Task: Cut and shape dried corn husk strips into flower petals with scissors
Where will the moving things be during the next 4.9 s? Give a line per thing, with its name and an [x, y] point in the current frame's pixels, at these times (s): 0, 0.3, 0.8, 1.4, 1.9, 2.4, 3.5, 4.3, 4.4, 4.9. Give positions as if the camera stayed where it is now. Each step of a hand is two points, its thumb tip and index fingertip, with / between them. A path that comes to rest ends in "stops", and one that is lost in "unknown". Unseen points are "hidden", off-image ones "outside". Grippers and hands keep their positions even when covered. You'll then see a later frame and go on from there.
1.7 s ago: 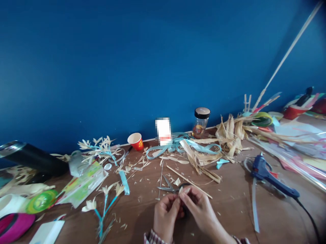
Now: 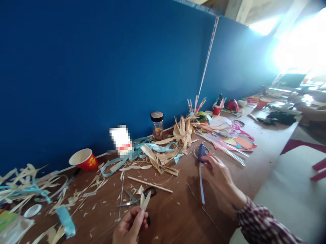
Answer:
pale corn husk petal piece: [147, 203] [148, 203] [145, 202] [135, 196] [130, 196] [129, 197] [130, 198] [126, 196] [127, 196] [129, 196]
blue hot glue gun: [203, 154] [203, 154] [203, 154] [203, 154] [203, 154] [203, 154] [223, 148] [197, 162] [197, 165] [204, 156]
right hand: [202, 165]/[201, 161] [168, 198]/[166, 194] [148, 203]/[145, 206] [138, 182]/[136, 179] [173, 172]/[172, 168] [219, 166]/[220, 160] [224, 154]/[221, 154] [196, 173]/[192, 177] [192, 177]/[190, 174] [210, 168]/[208, 155]

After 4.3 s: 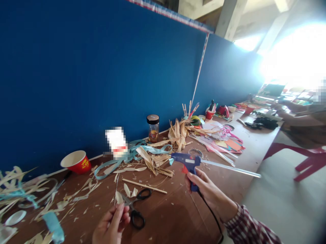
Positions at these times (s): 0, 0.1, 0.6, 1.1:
blue hot glue gun: [190, 163] [189, 165] [196, 157] [194, 160]
right hand: [188, 173]/[185, 176] [185, 176]/[183, 174] [201, 169]/[200, 156] [201, 170]/[198, 163]

